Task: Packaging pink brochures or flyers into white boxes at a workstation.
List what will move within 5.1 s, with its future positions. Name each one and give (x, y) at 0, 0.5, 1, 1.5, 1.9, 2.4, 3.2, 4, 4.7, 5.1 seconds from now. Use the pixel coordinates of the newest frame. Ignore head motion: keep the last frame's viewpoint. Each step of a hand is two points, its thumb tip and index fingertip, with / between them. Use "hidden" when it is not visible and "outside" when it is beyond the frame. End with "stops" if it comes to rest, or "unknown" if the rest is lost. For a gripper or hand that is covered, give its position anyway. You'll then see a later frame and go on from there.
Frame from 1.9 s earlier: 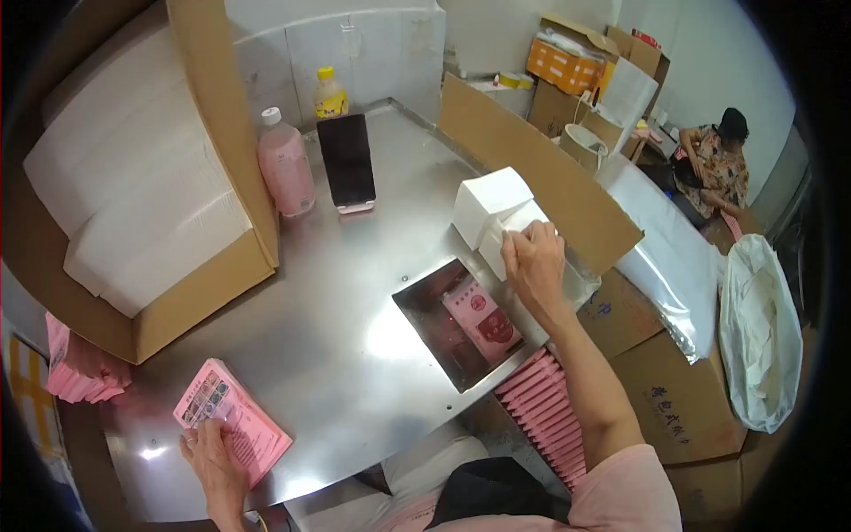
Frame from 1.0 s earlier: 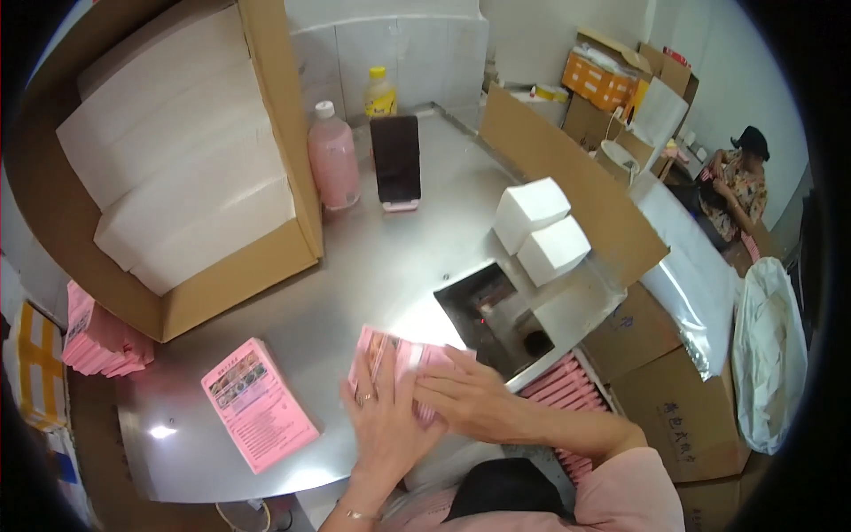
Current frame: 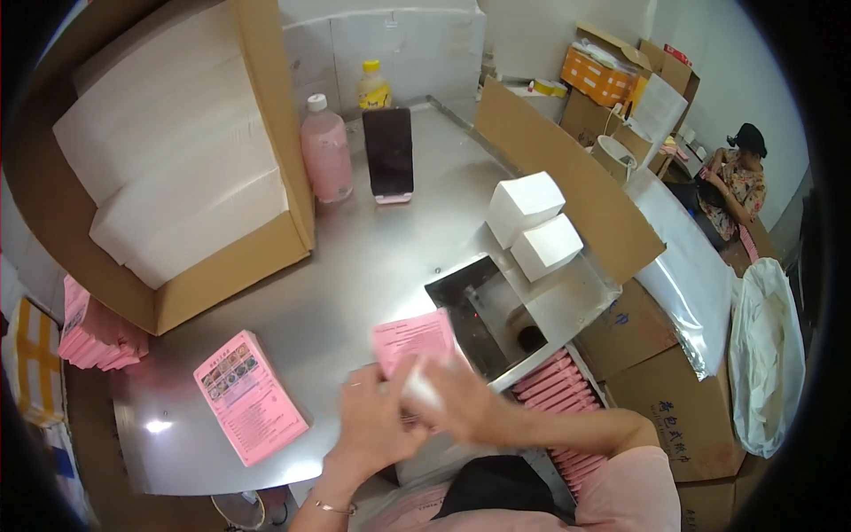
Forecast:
pink printed sleeve: (416, 356) (477, 320) (515, 327) hidden hidden hidden hidden hidden hidden hidden
pink printed sleeve: (250, 396) (250, 396) (302, 363) (434, 344) (402, 365) (427, 368) (491, 315) hidden hidden hidden
pink printed sleeve: hidden hidden hidden (251, 397) (251, 397) (251, 397) (251, 397) (422, 368) (421, 367) (408, 361)
folded white tissues: hidden hidden hidden hidden hidden hidden (543, 247) (424, 384) hidden hidden
folded white tissues: hidden hidden hidden hidden hidden hidden hidden (547, 253) (546, 252) (410, 411)
left hand: (406, 409)/(399, 353) (328, 434)/(333, 424) (314, 401)/(312, 387) (447, 394)/(412, 345) (423, 391)/(400, 354) (425, 403)/(407, 373) (296, 448)/(294, 427) (418, 422)/(402, 367) (423, 398)/(400, 368) (396, 424)/(390, 382)
right hand: (428, 419)/(414, 391) (492, 307)/(488, 299) (551, 255)/(551, 234) (425, 385)/(418, 366) (536, 263)/(540, 254) (551, 262)/(549, 239) (503, 298)/(504, 281) (439, 376)/(430, 360) (536, 268)/(538, 265) (411, 440)/(390, 416)

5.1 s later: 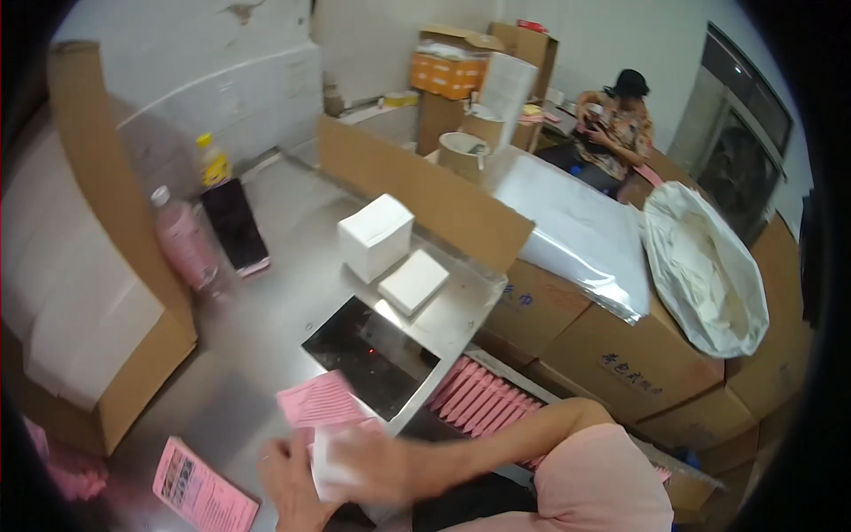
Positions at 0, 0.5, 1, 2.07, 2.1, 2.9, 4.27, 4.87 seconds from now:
pink printed sleeve: (326, 412) (355, 362) (410, 339) hidden hidden hidden hidden hidden
left hand: (338, 473)/(315, 436) (357, 473)/(335, 434) (227, 503)/(202, 488) (205, 485)/(192, 479) (205, 485)/(192, 479) (208, 485)/(199, 482) stops
right hand: (353, 484)/(322, 470) (362, 372)/(359, 362) (397, 304)/(412, 287) (577, 188)/(592, 159) (573, 189)/(588, 160) (451, 304)/(433, 278) (404, 359)/(392, 343) (401, 363)/(390, 346)

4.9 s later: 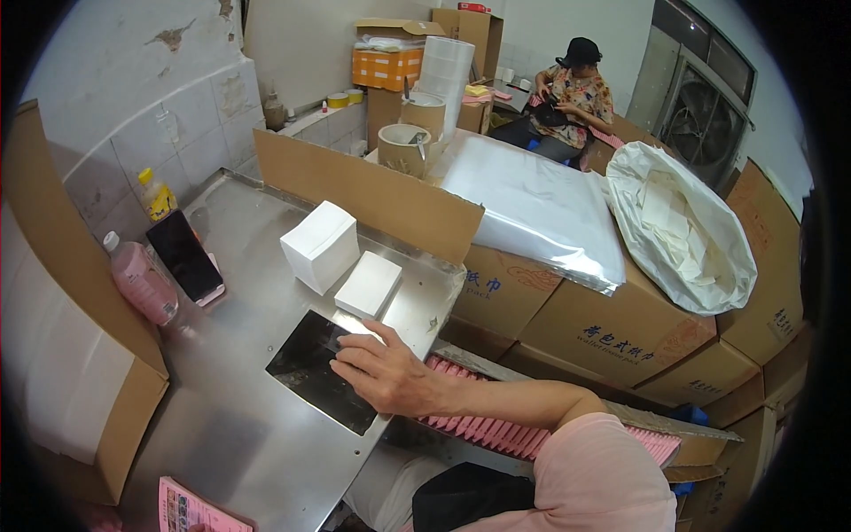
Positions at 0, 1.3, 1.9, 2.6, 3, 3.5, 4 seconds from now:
pink printed sleeve: (201, 512) (285, 465) (290, 450) stops
left hand: (207, 529)/(203, 530) (292, 475)/(282, 479) (312, 470)/(269, 448) (314, 467)/(273, 456) (314, 474)/(278, 457) (311, 469)/(276, 450) (309, 471)/(272, 460)
right hand: (355, 379)/(337, 364) (364, 296)/(372, 296) (294, 465)/(277, 447) (358, 304)/(371, 299) stops

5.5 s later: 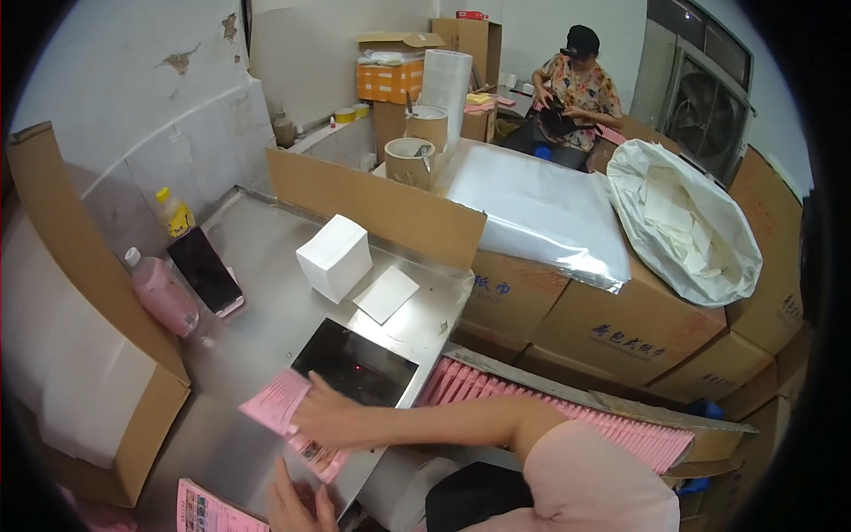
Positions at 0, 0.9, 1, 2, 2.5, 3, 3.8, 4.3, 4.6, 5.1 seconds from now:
pink printed sleeve: (298, 423) (388, 360) hidden hidden hidden hidden hidden hidden hidden hidden
small black electronic device: hidden hidden hidden (634, 84) (634, 84) (634, 84) (618, 96) (613, 104) stops
left hand: (321, 489)/(285, 457) (264, 512)/(231, 495) (265, 510)/(225, 492) (259, 508)/(218, 497) (253, 507)/(210, 490) (411, 418)/(428, 357) (464, 415)/(485, 379) (482, 386)/(510, 350) (480, 384)/(508, 353) (476, 387)/(501, 355)
right hand: (308, 427)/(291, 413) (444, 323)/(437, 311) (479, 284)/(474, 271) (550, 231)/(548, 217) (559, 235)/(558, 221) (574, 166)/(588, 158) (599, 131)/(621, 115) (603, 136)/(618, 123) (596, 150)/(606, 124) (590, 147)/(609, 135)

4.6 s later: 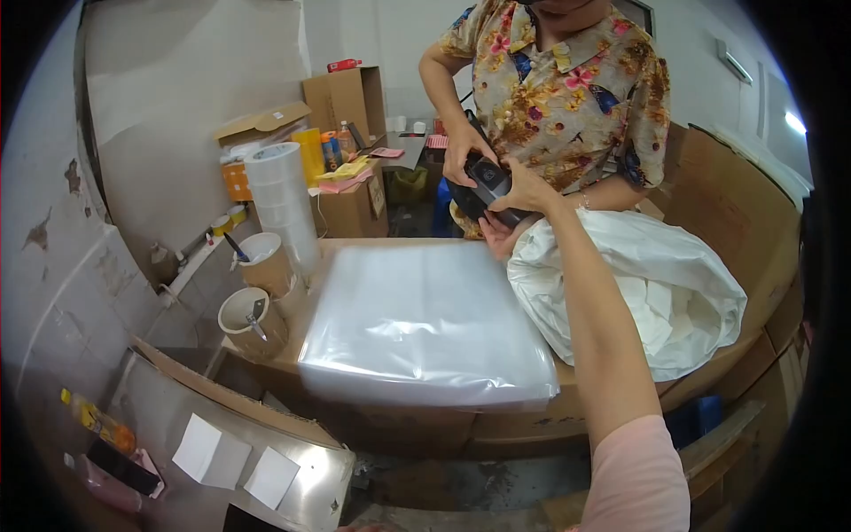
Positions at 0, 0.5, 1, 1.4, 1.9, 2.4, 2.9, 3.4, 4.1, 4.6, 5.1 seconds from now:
small black electronic device: (492, 184) (498, 184) (506, 196) (519, 199) (531, 208) (516, 208) (511, 209) (509, 209) (505, 208) (501, 203) (496, 201)
right hand: (495, 209)/(503, 166) (486, 208)/(509, 182) (484, 223)/(509, 192) (481, 229)/(499, 197) (473, 239)/(487, 198) (474, 234)/(491, 197) (478, 235)/(494, 196) (478, 236)/(495, 197) (480, 234)/(506, 194) (483, 225)/(510, 190) (483, 220)/(494, 183)

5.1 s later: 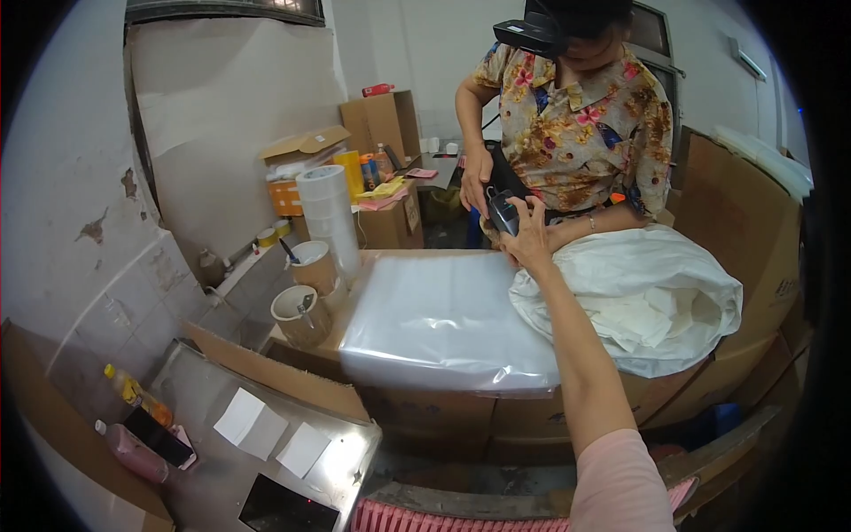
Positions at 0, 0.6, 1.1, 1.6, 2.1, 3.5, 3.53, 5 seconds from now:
folded white tissues: (303, 450) (303, 450) (303, 450) (310, 433) hidden hidden hidden hidden
folded white tissues: hidden hidden (238, 417) (238, 417) (244, 412) outside outside hidden
folded white tissues: hidden hidden hidden hidden hidden (218, 444) (218, 444) (239, 455)
small black electronic device: (503, 213) (427, 267) (427, 267) (427, 267) hidden hidden hidden hidden
right hand: (504, 232)/(512, 200) (485, 314)/(483, 288) (319, 464)/(313, 448) (310, 445)/(313, 439) (259, 418)/(249, 411) outside outside (272, 437)/(277, 433)

